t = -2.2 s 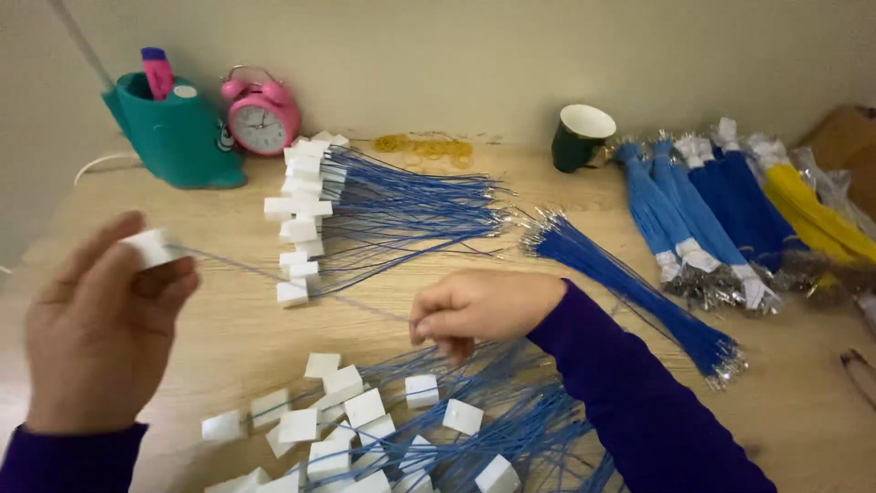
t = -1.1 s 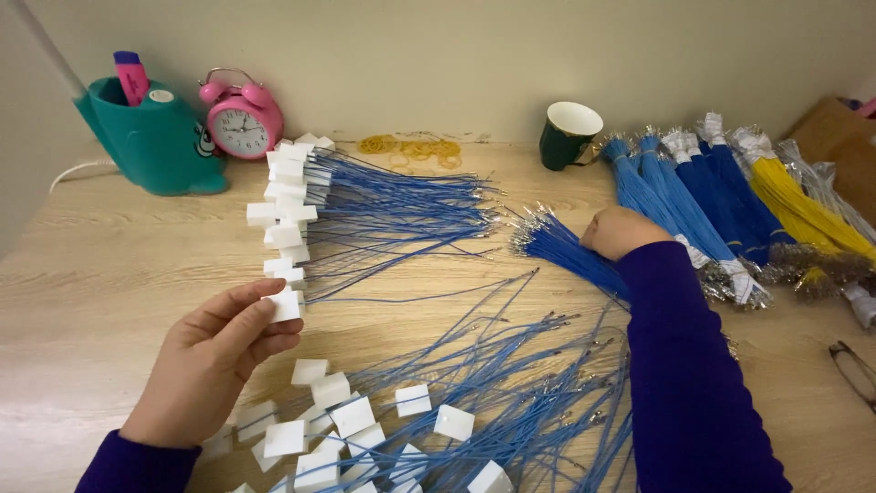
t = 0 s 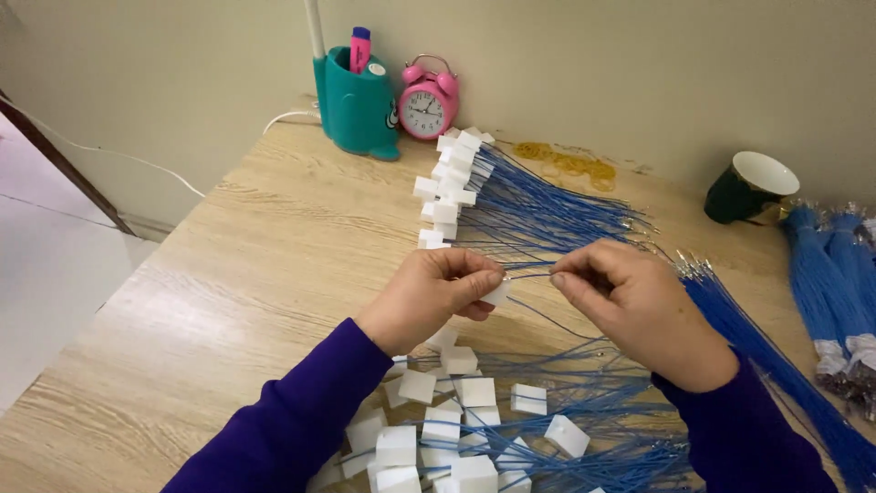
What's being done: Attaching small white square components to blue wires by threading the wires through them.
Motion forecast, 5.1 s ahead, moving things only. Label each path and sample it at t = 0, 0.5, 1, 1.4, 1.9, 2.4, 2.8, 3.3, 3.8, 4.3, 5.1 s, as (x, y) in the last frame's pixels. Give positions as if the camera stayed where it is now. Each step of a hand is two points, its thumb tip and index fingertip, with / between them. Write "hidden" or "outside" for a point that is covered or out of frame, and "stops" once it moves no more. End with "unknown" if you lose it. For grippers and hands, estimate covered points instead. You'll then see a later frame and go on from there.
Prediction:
white square connector with blue wire: (495, 290) (495, 281) (492, 277) (497, 282) (499, 288) (502, 293) (502, 294) (503, 291) (433, 164) (447, 151) (465, 135)
white square connector with blue wire: (442, 338) (442, 338) (442, 338) (442, 338) (442, 338) (442, 338) (442, 338) (442, 338) (442, 338) (442, 338) (459, 304)
blue wire with metal tips: (602, 285) (599, 287) (600, 291) (598, 296) (598, 301) (591, 304) (586, 307) (583, 304) (539, 219) (546, 198) hidden
left hand: (498, 277)/(500, 279) (487, 273)/(498, 266) (480, 274)/(497, 262) (485, 277)/(500, 265) (487, 284)/(503, 270) (490, 288)/(506, 276) (490, 289)/(506, 277) (491, 286)/(507, 274) (420, 159)/(442, 143) (465, 126)/(469, 116) (475, 266)/(491, 263)
right hand: (558, 277)/(555, 283) (547, 280)/(546, 290) (553, 279)/(552, 289) (547, 283)/(549, 289) (545, 284)/(543, 293) (537, 286)/(535, 293) (533, 289)/(530, 295) (527, 291)/(523, 291) (614, 247)/(597, 267) (580, 267)/(576, 250) (520, 303)/(516, 316)

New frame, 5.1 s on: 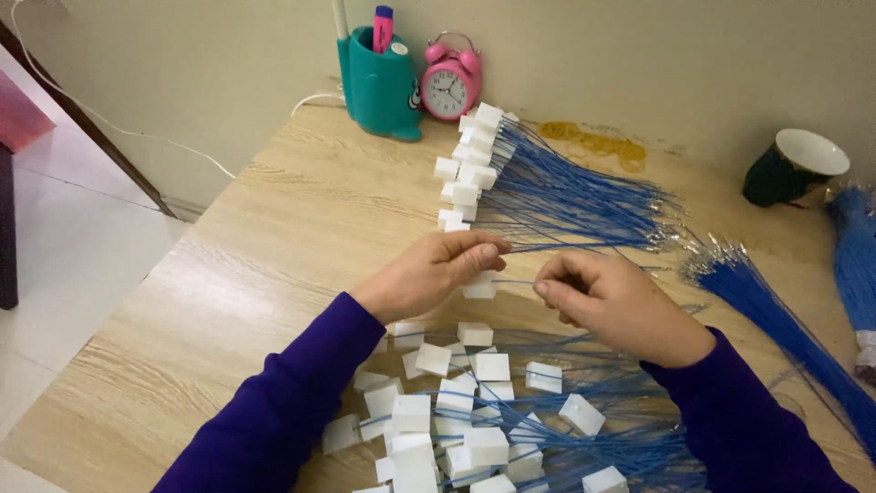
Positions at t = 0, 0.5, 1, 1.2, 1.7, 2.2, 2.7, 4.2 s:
white square connector with blue wire: (479, 285) (490, 266) (472, 268) (473, 270) (476, 272) (484, 274) (497, 279) (488, 270)
blue wire with metal tips: hidden hidden hidden hidden hidden (860, 274) (691, 291) (663, 316)
left hand: (495, 247)/(513, 245) (482, 263)/(492, 251) (465, 263)/(479, 257) (466, 264)/(480, 258) (470, 266)/(484, 260) (476, 268)/(491, 261) (492, 274)/(506, 268) (487, 258)/(501, 256)
right hand: (541, 286)/(537, 298) (581, 271)/(572, 274) (772, 274)/(777, 280) (760, 279)/(767, 288) (754, 270)/(767, 290) (776, 214)/(757, 217) (605, 255)/(579, 226) (554, 271)/(548, 273)

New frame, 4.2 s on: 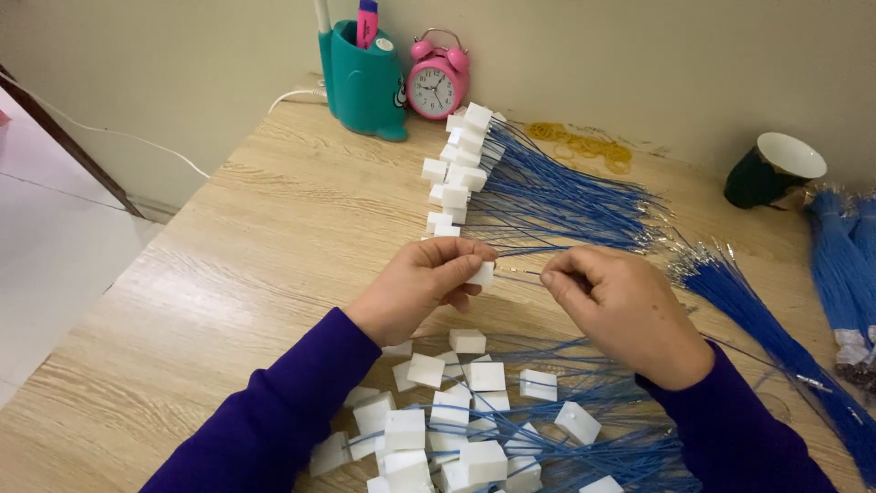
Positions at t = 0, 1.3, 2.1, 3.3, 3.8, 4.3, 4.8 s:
white square connector with blue wire: (480, 273) (496, 286) (475, 216) (502, 111) (506, 124) (509, 136) (509, 136)
blue wire with metal tips: (657, 318) (657, 320) (592, 254) (601, 171) (608, 181) (579, 171) (584, 170)
left hand: (478, 260)/(492, 258) (486, 285)/(507, 266) (467, 213)/(493, 202) (490, 99)/(504, 96) (532, 123)/(542, 107) (657, 208)/(655, 216) (666, 210)/(669, 208)
right hand: (548, 273)/(541, 275) (530, 281)/(528, 295) (589, 264)/(577, 278) (696, 216)/(688, 226) (683, 216)/(685, 215) (670, 217)/(675, 220) (671, 221)/(687, 202)

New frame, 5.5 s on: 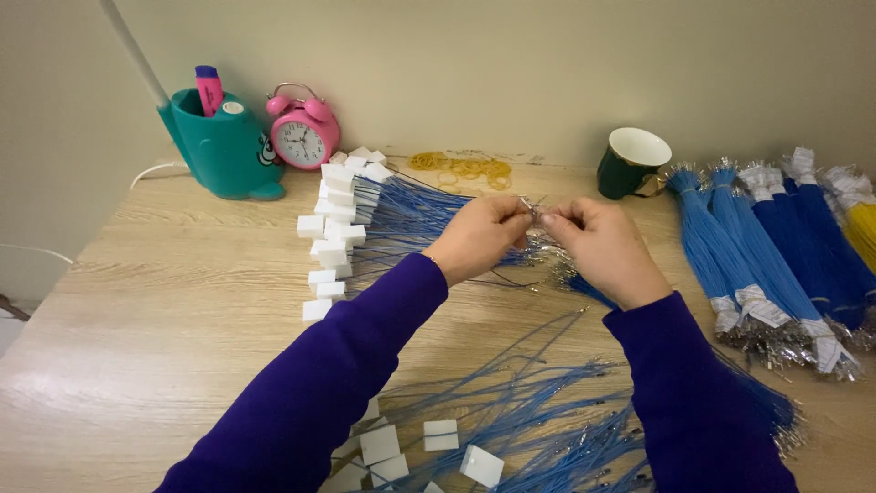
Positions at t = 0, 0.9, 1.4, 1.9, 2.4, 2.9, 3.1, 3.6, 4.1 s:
blue wire with metal tips: hidden (678, 272) (666, 306) (681, 312) (700, 320) (727, 330) (606, 334) (464, 352) (511, 335)
left hand: (524, 220)/(533, 227) (506, 236)/(519, 232) (474, 291)/(487, 280) (393, 345)/(407, 329) (251, 390)/(276, 363) (363, 334)/(369, 268) (407, 332)/(415, 276) (385, 323)/(396, 318) (360, 426)/(371, 379)
right hand: (546, 221)/(546, 221) (675, 197)/(664, 212) (794, 292)/(783, 261) (643, 280)/(647, 285) (646, 284)/(654, 297) (678, 284)/(676, 275) (565, 322)/(565, 319) (393, 326)/(393, 320) (439, 299)/(445, 305)

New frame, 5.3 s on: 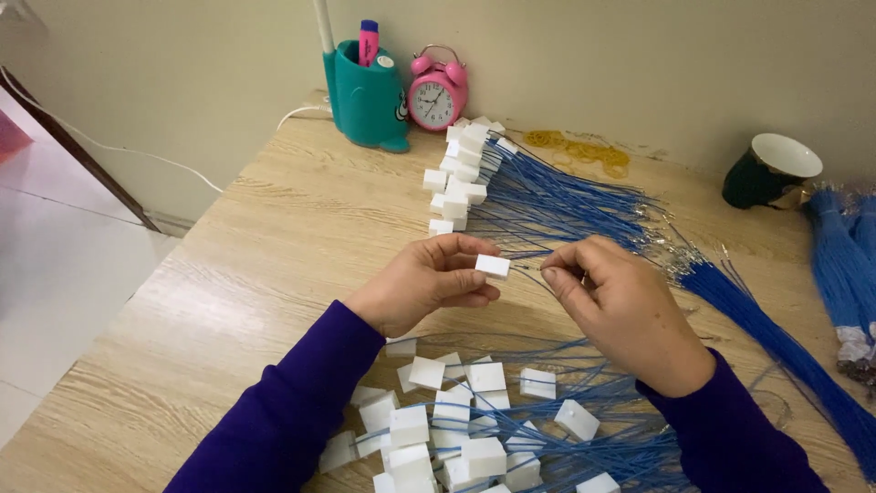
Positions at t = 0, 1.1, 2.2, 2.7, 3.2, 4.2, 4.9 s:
white square connector with blue wire: (493, 266) (491, 280) (501, 293) (495, 281) (423, 173) hidden hidden
white square connector with blue wire: (359, 351) (359, 351) (359, 351) (359, 351) (359, 351) (359, 351) (379, 274)
blue wire with metal tips: (630, 299) (615, 307) (603, 312) (599, 304) (543, 234) hidden hidden
left hand: (483, 276)/(493, 255) (484, 282)/(497, 259) (493, 295)/(504, 262) (485, 282)/(497, 243) (419, 171)/(418, 134) (435, 189)/(444, 158) (385, 293)/(391, 265)
right hand: (554, 273)/(550, 275) (543, 286)/(544, 294) (526, 289)/(535, 301) (537, 300)/(522, 298) (625, 290)/(630, 322) (541, 319)/(538, 308) (596, 372)/(593, 359)

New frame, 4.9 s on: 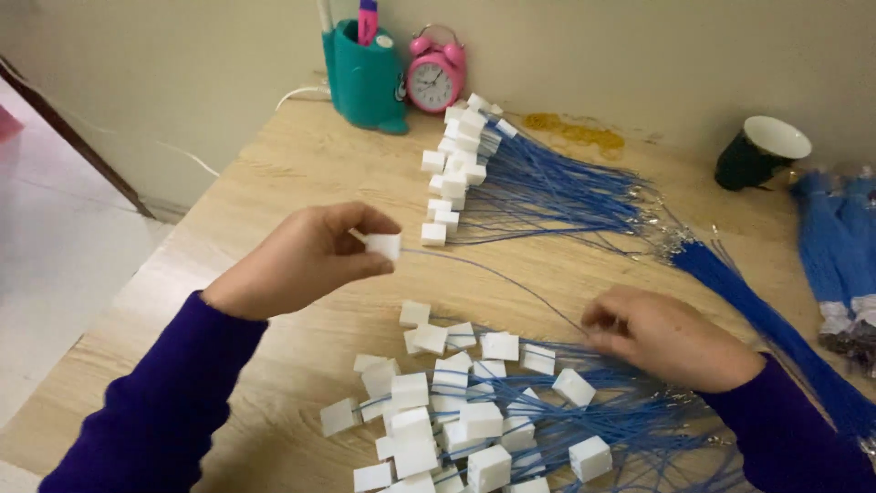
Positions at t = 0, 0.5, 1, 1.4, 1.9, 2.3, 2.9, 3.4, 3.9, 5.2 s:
white square connector with blue wire: (383, 246) (454, 180) (471, 221) (475, 226) (482, 230) (483, 231) (488, 234) (501, 236) stops
blue wire with metal tips: hidden hidden (774, 304) (770, 302) (800, 303) outside hidden hidden (598, 236) (594, 243)
left hand: (390, 264)/(395, 238) (446, 184)/(451, 162) (457, 215)/(472, 205) (465, 218)/(480, 214) (473, 225)/(485, 216) (472, 224)/(487, 218) (474, 229)/(489, 222) (486, 233)/(500, 224) stops
right hand: (591, 342)/(587, 331) (640, 231)/(625, 230) (727, 260)/(730, 267) (721, 258)/(755, 276) (758, 248)/(764, 256) (866, 246)/(852, 237) outside (783, 219)/(776, 219) (545, 231)/(541, 224) (533, 230)/(528, 227)

